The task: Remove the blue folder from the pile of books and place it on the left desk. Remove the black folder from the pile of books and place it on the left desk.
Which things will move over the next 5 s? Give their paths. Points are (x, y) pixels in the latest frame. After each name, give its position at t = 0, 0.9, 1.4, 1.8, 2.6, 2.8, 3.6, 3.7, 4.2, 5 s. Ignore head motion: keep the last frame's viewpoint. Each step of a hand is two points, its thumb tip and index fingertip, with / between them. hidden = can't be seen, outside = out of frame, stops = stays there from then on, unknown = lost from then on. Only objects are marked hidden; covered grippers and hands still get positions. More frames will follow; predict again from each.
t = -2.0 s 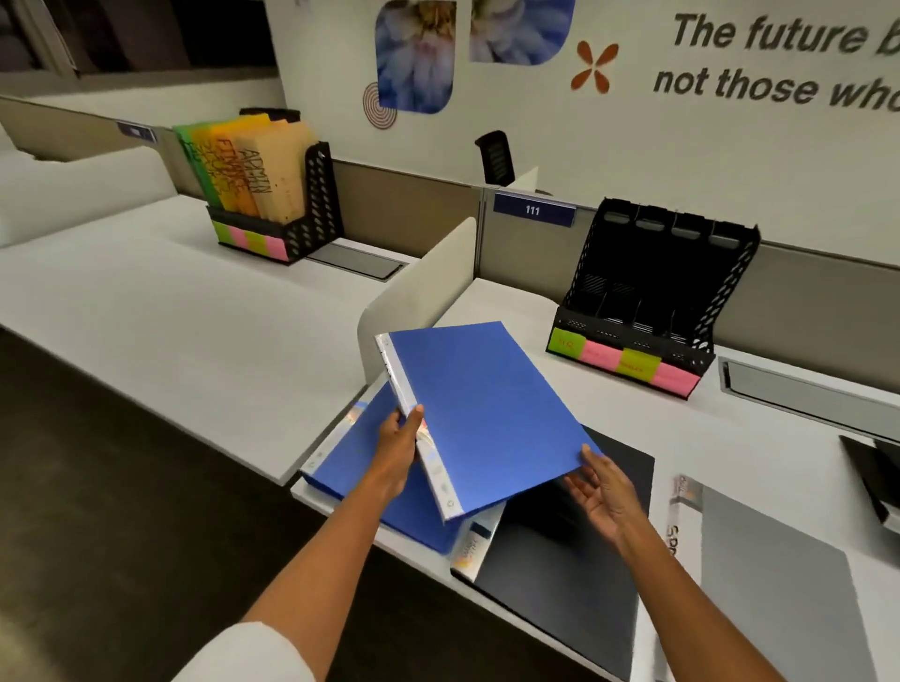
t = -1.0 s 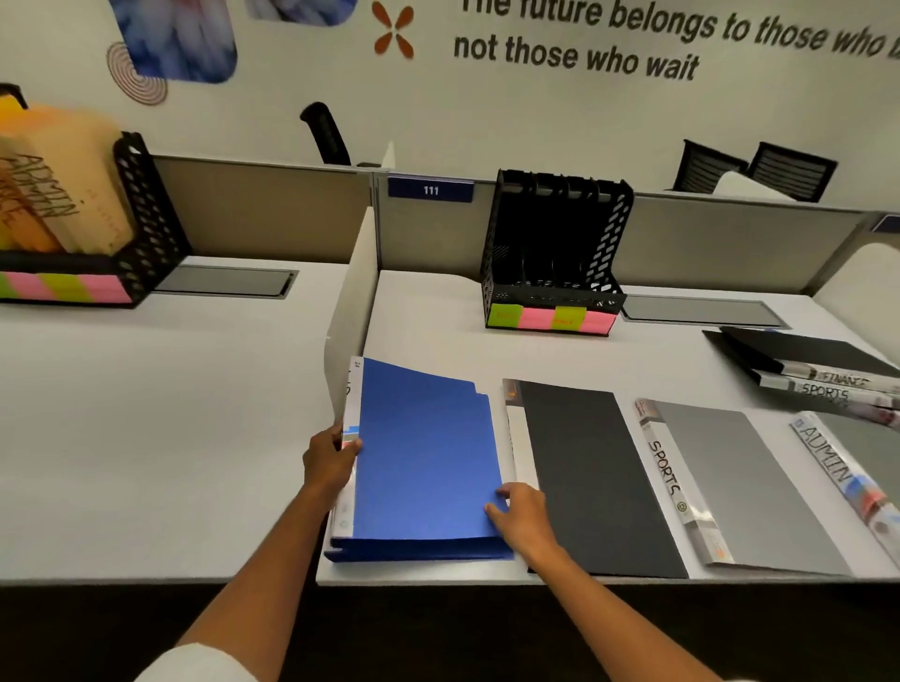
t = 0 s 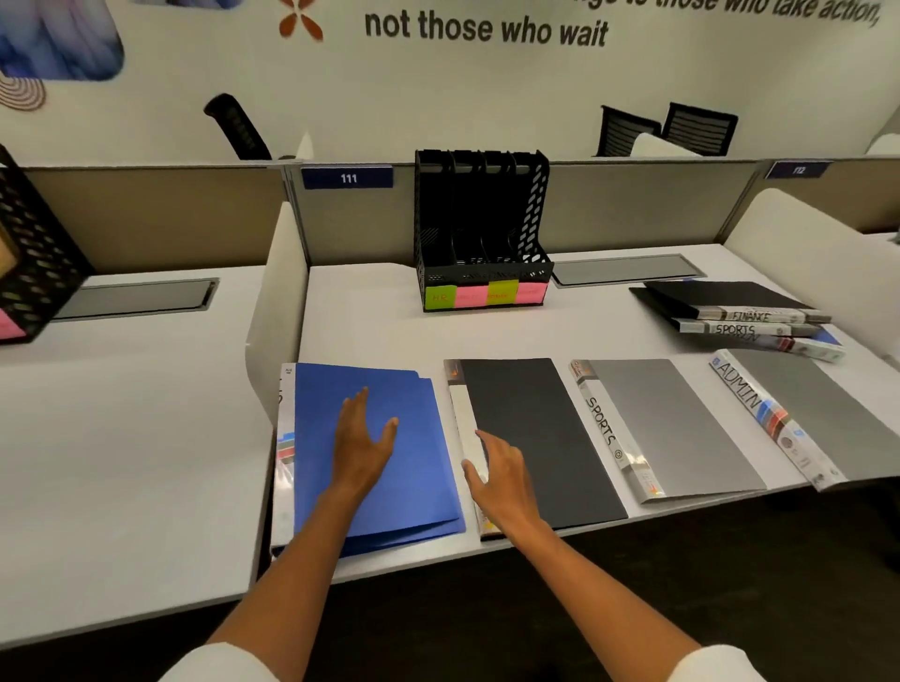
black FINANCE folder: (731, 298) (731, 298) (731, 298) (731, 298) (745, 303) (746, 304) (757, 319) (754, 322) (697, 348) (577, 313)
left hand: (394, 422)/(364, 391) (707, 419)/(671, 388) (744, 379)/(714, 356) (735, 341)/(710, 324) (733, 322)/(707, 303) (739, 319)/(714, 300) (739, 312)/(718, 300) (735, 318)/(711, 303) (714, 377)/(645, 379) (610, 345)/(606, 342)
right hand: (464, 461)/(478, 429) (780, 463)/(811, 431) (818, 423)/(847, 403) (818, 375)/(844, 361) (835, 311)/(846, 305) (833, 311)/(839, 308) (863, 330)/(851, 339) (867, 333)/(855, 339) (820, 372)/(801, 374) (688, 352)/(672, 342)

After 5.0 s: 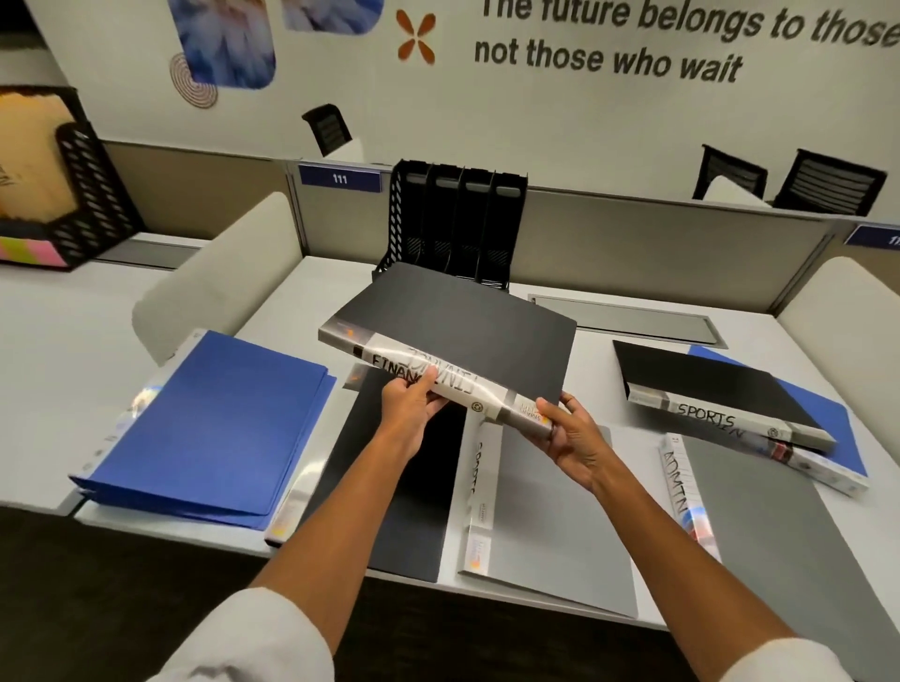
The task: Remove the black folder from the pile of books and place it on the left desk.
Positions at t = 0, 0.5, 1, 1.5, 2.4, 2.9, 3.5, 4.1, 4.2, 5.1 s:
black FINANCE folder: (453, 337) (455, 373) (424, 433) (408, 455) (397, 456) (377, 449) stops
left hand: (435, 372)/(436, 369) (402, 383)/(408, 384) (353, 414)/(360, 411) (335, 444)/(337, 420) (317, 445)/(317, 425) (340, 450)/(327, 415) (555, 524)/(528, 465) (651, 471)/(623, 433) (656, 455)/(629, 424) (668, 399)/(673, 413)
right hand: (537, 404)/(546, 393) (533, 405)/(549, 401) (450, 484)/(490, 474) (390, 516)/(473, 519) (379, 535)/(443, 538) (397, 536)/(429, 522) (573, 592)/(637, 551) (686, 526)/(743, 500) (693, 510)/(749, 486) (740, 414)/(729, 424)

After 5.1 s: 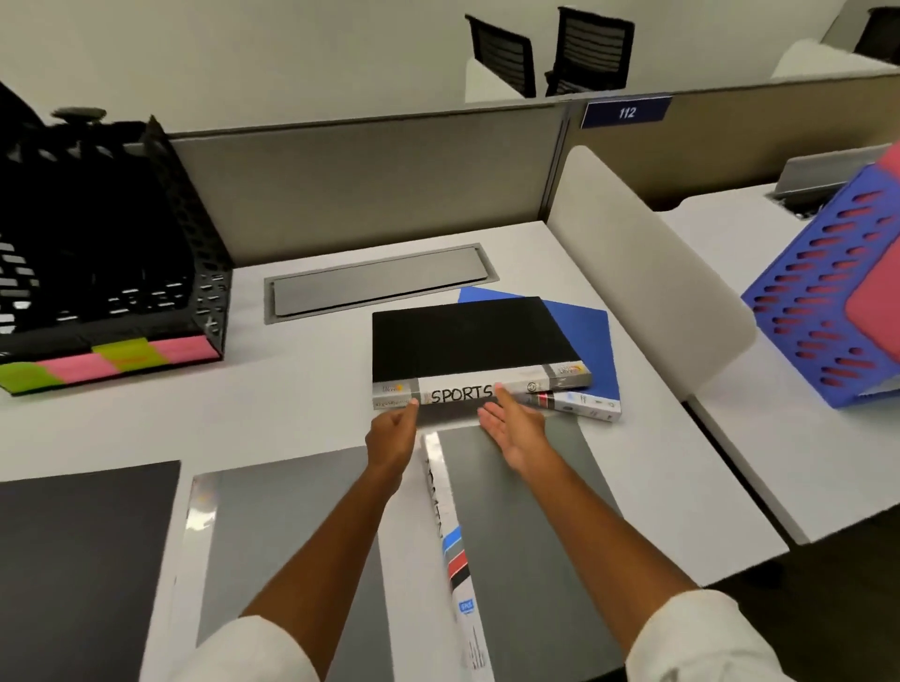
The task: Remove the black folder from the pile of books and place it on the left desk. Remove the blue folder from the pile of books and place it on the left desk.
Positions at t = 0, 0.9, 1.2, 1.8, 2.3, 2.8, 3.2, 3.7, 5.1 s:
black SPORTS folder: (475, 349) (441, 344) (358, 393) (271, 494) (311, 586) (288, 595) (287, 599) (280, 595) (280, 595)
blue ADMIN folder: (584, 352) (584, 352) (584, 352) (584, 352) (584, 352) (584, 352) (584, 352) (584, 352) (527, 348)
left hand: (413, 401)/(419, 419) (395, 422)/(406, 441) (321, 485)/(338, 483) (181, 573)/(191, 557) (178, 609)/(191, 600) (188, 615)/(184, 589) (191, 596)/(164, 572) (325, 513)/(278, 475) (498, 398)/(468, 385)
right hand: (491, 390)/(489, 397) (441, 401)/(451, 393) (343, 489)/(352, 478) (442, 561)/(432, 537) (428, 618)/(457, 582) outside/(404, 657) (367, 679)/(393, 679) (447, 539)/(481, 492) (604, 388)/(605, 397)

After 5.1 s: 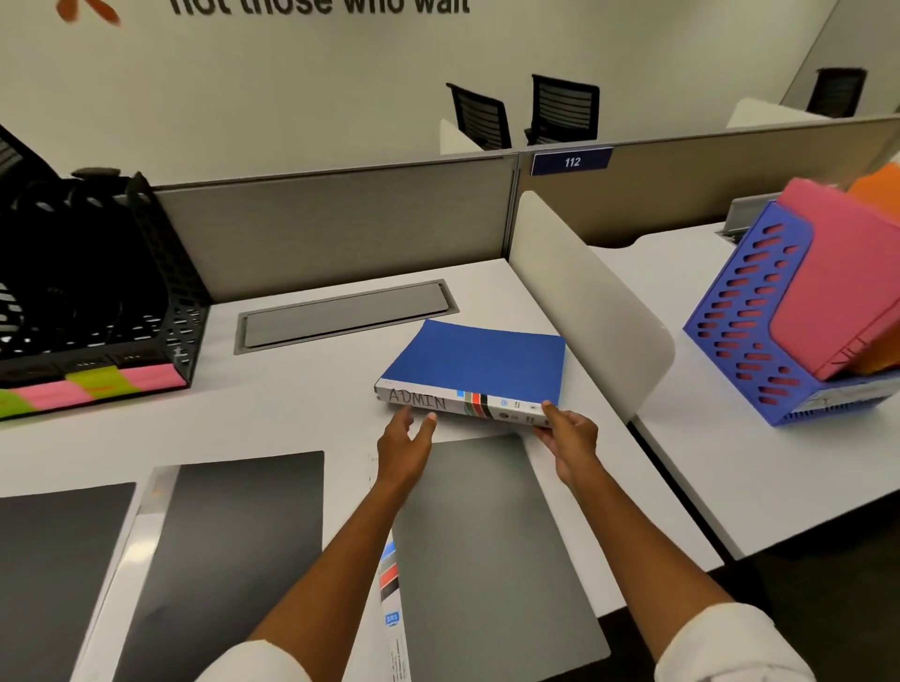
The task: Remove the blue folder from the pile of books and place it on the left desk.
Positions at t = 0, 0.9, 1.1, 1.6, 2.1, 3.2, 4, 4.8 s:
blue ADMIN folder: (475, 371) (453, 454) (475, 473) (499, 524) (478, 525) (481, 473) stops
left hand: (433, 414)/(411, 404) (471, 556)/(462, 537) (471, 595)/(462, 568) (413, 605)/(414, 582) (433, 655)/(408, 610) outside/(330, 654) outside outside
right hand: (543, 407)/(544, 416) (532, 593)/(543, 590) (537, 655)/(562, 622) (600, 664)/(635, 613) (581, 648)/(602, 597) (471, 637)/(494, 565) outside outside

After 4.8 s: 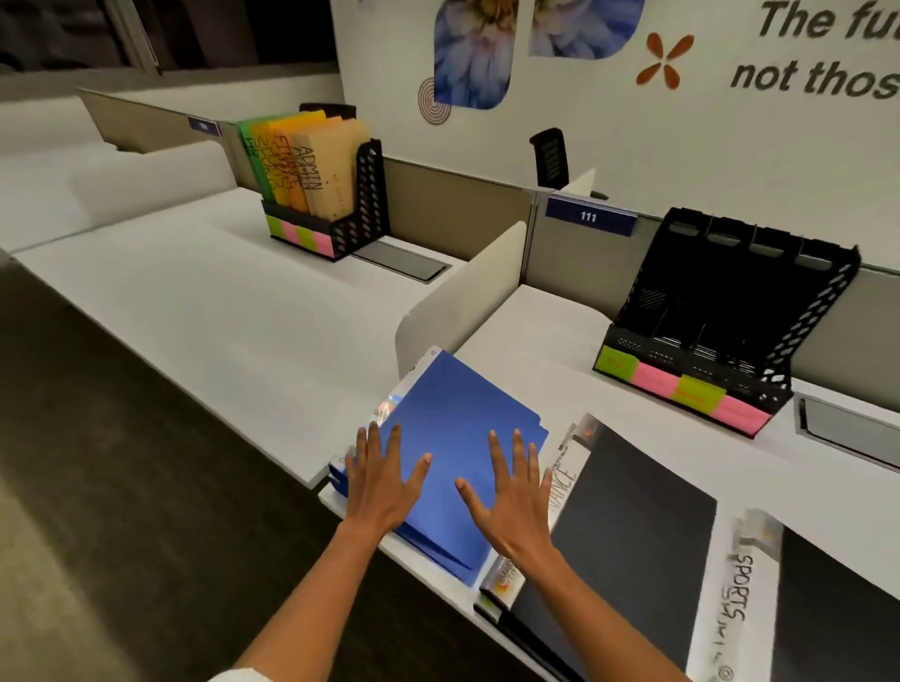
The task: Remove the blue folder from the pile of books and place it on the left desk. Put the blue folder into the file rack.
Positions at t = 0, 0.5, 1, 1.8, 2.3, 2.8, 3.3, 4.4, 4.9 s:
blue HR folder with plain white label: (447, 450) (447, 450) (440, 442) (514, 342) (625, 295) (724, 265) (713, 234) (689, 240) (649, 262)
left hand: (429, 456)/(395, 421) (396, 410)/(377, 419) (404, 407)/(394, 408) (482, 360)/(476, 338) (577, 360)/(567, 313) (675, 347)/(665, 284) (607, 355)/(601, 323) (601, 338)/(614, 327) (615, 340)/(624, 324)
right hand: (460, 481)/(495, 432) (413, 437)/(455, 413) (411, 431)/(437, 428) (497, 337)/(524, 339) (573, 289)/(623, 290) (687, 267)/(732, 263) (695, 234)/(735, 226) (665, 249)/(700, 240) (623, 290)/(653, 278)

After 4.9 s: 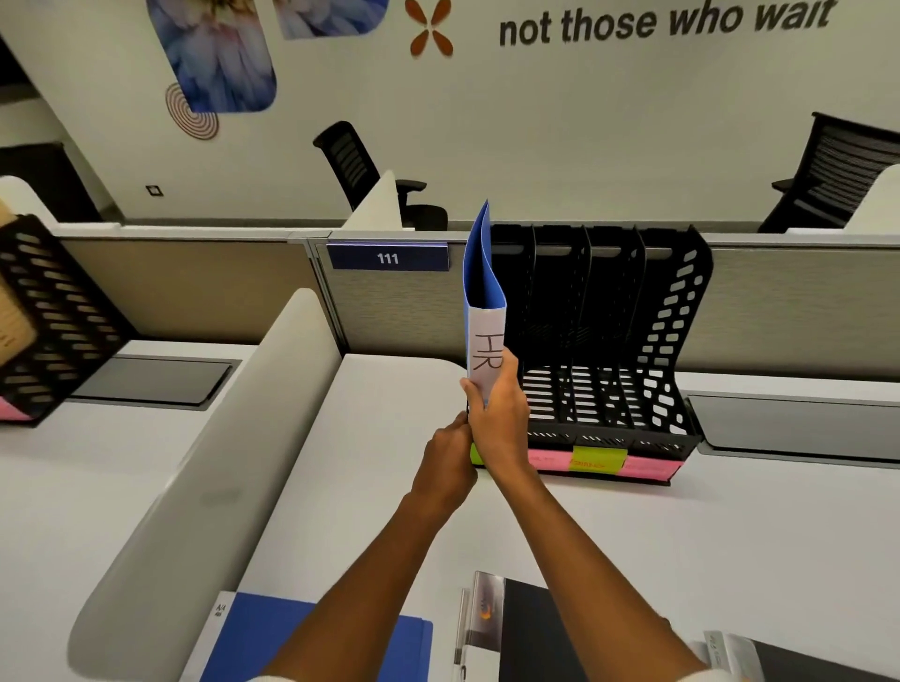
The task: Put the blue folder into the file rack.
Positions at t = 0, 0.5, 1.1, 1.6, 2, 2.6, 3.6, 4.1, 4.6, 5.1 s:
blue HR folder with striped logo label: (274, 633) (274, 633) (274, 633) (274, 633) (274, 633) outside outside (390, 592) (628, 578) (635, 415)
left hand: (480, 448)/(484, 416) (474, 470)/(473, 413) (430, 501)/(402, 447) (298, 665)/(295, 566) outside/(209, 666) outside outside/(172, 657) outside/(300, 622) outside/(630, 631) (520, 539)/(503, 491)
right hand: (465, 380)/(498, 349) (479, 370)/(520, 311) (471, 432)/(517, 374) (369, 602)/(407, 529) outside/(315, 671) outside outside/(323, 672) outside/(356, 588) (648, 567)/(715, 528) (667, 402)/(722, 381)

